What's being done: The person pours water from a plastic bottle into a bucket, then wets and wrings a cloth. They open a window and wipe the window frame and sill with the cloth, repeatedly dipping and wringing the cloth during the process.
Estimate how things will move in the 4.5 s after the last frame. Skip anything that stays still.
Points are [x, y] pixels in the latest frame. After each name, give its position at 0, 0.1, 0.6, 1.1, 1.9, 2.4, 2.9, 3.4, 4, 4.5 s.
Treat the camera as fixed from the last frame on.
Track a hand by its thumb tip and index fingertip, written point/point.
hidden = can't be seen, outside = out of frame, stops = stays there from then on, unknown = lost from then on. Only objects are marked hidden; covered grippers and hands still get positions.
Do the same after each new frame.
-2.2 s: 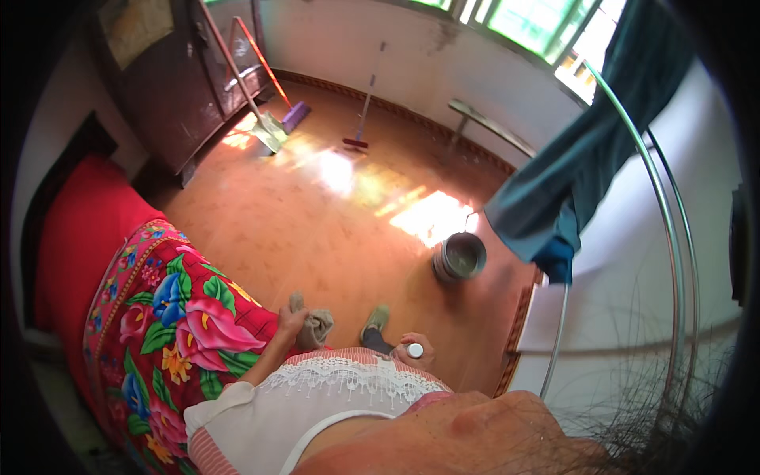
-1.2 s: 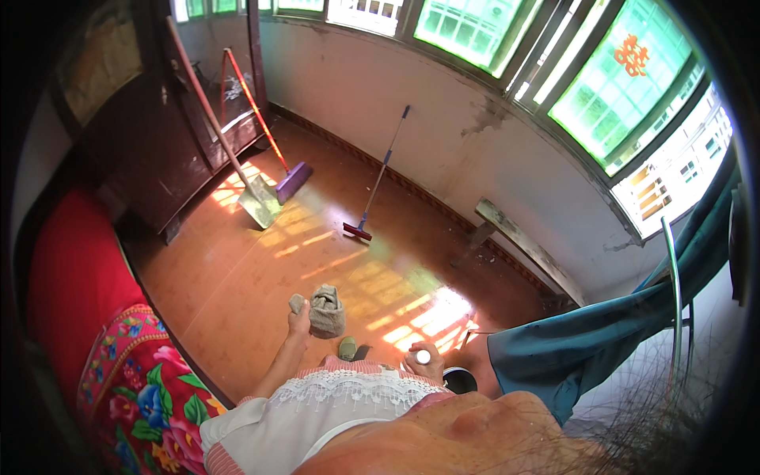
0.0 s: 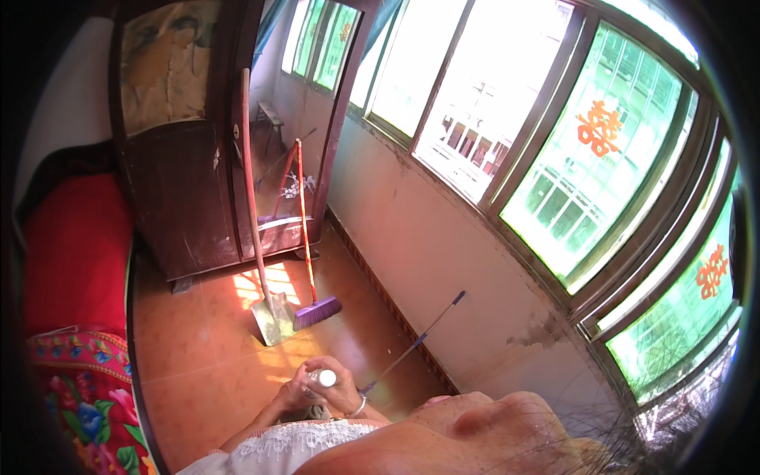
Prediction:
clear plastic water bottle: [318, 380] [305, 384] [314, 363] [320, 354] [310, 360] [293, 348] [274, 313] [257, 300] [257, 253] [251, 232]
white bottle cap: [327, 379] [312, 382] [347, 349] [360, 340] hidden hidden hidden hidden hidden hidden
grey cleaning cloth: [315, 412] [306, 409] [288, 399] [286, 389] [273, 388] [266, 384] [241, 346] [205, 306] [187, 267] [175, 244]
left hand: [324, 400]/[313, 366] [317, 396]/[312, 368] [300, 387]/[297, 353] [282, 361]/[294, 347] [274, 342]/[285, 333] [256, 330]/[275, 328] [222, 288]/[252, 289] [183, 220]/[230, 210] [144, 164]/[191, 144] [127, 142]/[174, 118]
right hand: [306, 381]/[309, 366] [292, 384]/[294, 367] [326, 343]/[326, 342] [341, 333]/[341, 330] [340, 345]/[350, 344] [363, 335]/[373, 316] [351, 378]/[354, 365] [340, 378]/[341, 366] [339, 370]/[343, 358] [337, 363]/[335, 350]

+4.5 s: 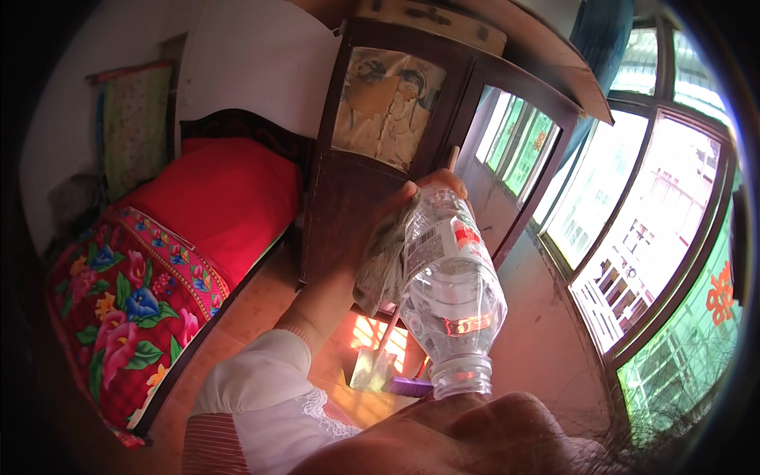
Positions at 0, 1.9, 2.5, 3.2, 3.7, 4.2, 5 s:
clear plastic water bottle: [450, 289] [337, 382] [265, 447] hidden hidden hidden hidden
grey cleaning cloth: [382, 261] [307, 422] outside outside hidden hidden hidden
left hand: [384, 161]/[426, 168] [311, 381]/[323, 383] [245, 440]/[258, 438] outside unknown
right hand: [405, 436]/[413, 425] [381, 381]/[379, 369] [304, 411]/[294, 395] [131, 458]/[121, 440] unknown

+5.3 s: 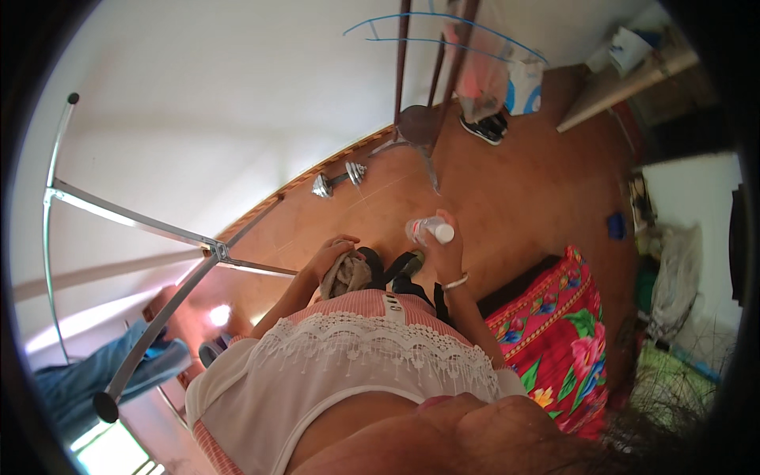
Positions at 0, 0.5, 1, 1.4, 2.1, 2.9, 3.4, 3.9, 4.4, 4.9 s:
clear plastic water bottle: [427, 230] [398, 112] [412, 112] [403, 107] [389, 121] hidden hidden hidden hidden hidden
white bottle cap: [444, 233] [406, 103] [423, 99] [416, 101] [398, 107] hidden hidden hidden hidden hidden
grey cleaning cloth: [347, 274] [337, 282] [380, 290] [389, 270] [375, 213] [324, 383] [297, 405] [253, 405] [216, 409] [193, 396]
left hand: [350, 242]/[358, 240] [317, 257]/[322, 251] [354, 274]/[356, 267] [362, 255]/[364, 248] [351, 213]/[342, 200] [337, 370]/[333, 352] [286, 407]/[278, 396] [253, 409]/[245, 399] [216, 410]/[214, 405] [204, 395]/[202, 390]
right hand: [424, 231]/[438, 212] [411, 126]/[419, 116] [428, 118]/[436, 107] [424, 117]/[434, 96] [372, 221]/[368, 228] [344, 402]/[345, 401] [283, 406]/[277, 407] [251, 406]/[234, 410] [206, 403]/[202, 410] [175, 398]/[177, 399]

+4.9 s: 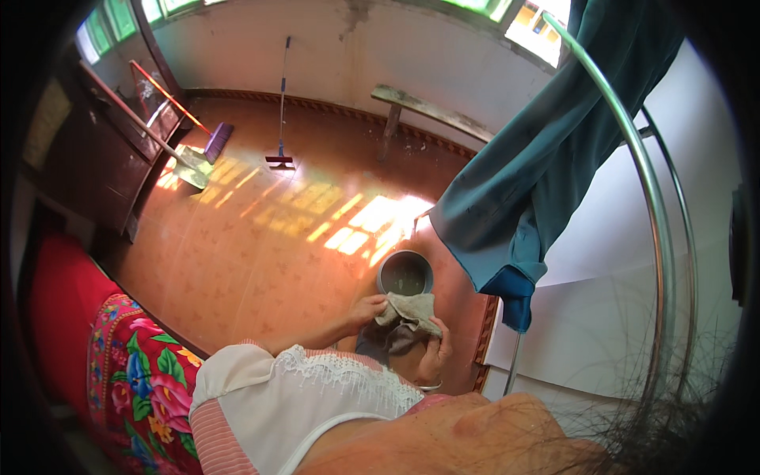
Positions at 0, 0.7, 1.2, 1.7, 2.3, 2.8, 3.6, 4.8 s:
grey cleaning cloth: [404, 321] [413, 264] [399, 293] [403, 292] [401, 279] [401, 278] [406, 285] [408, 314]
left hand: [388, 302]/[397, 302] [392, 284]/[393, 286] [387, 301]/[390, 302] [396, 288]/[390, 290] [396, 283]/[400, 282] [399, 294]/[399, 279] [405, 272]/[391, 283] [400, 286]/[387, 282]
right hand: [435, 331]/[430, 318] [429, 287]/[429, 282] [398, 294]/[402, 282] [402, 291]/[406, 290] [404, 275]/[403, 279] [408, 276]/[409, 270] [405, 279]/[409, 281] [384, 301]/[389, 304]

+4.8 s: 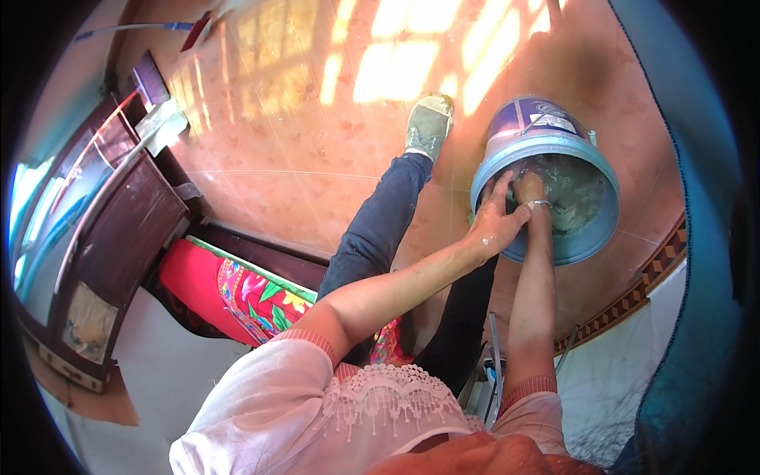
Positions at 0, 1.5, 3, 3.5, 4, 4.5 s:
grey cleaning cloth: [558, 202] [525, 183] [517, 219] [528, 217] [539, 205] [539, 212]
left hand: [532, 205]/[507, 169] [523, 215]/[508, 173] [526, 180]/[503, 168] [525, 226]/[532, 199] [517, 227]/[537, 199] [514, 200]/[500, 161]
right hand: [511, 172]/[524, 168] [544, 163]/[563, 151] [531, 244]/[522, 251] [567, 187]/[566, 199] [549, 220]/[553, 212] [543, 279]/[555, 262]

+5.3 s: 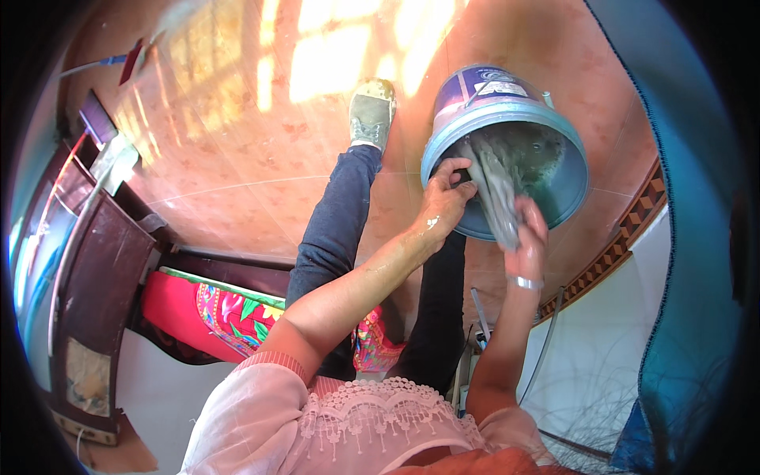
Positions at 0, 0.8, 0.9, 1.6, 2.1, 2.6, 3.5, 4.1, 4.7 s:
grey cleaning cloth: [498, 184] [479, 150] [473, 150] [486, 221] [495, 189] [498, 157] [474, 201] [494, 166] [507, 218]
left hand: [475, 183]/[467, 166] [470, 220]/[470, 178] [470, 218]/[466, 175] [498, 172]/[477, 155] [479, 192]/[491, 178] [487, 223]/[490, 174] [475, 189]/[480, 179] [492, 251]/[500, 203] [473, 175]/[468, 168]
right hand: [517, 224]/[511, 204] [481, 158]/[485, 144] [475, 153]/[477, 140] [478, 289]/[508, 236] [530, 170]/[517, 173] [506, 165]/[519, 141] [483, 221]/[481, 229] [502, 165]/[513, 146] [517, 277]/[526, 254]

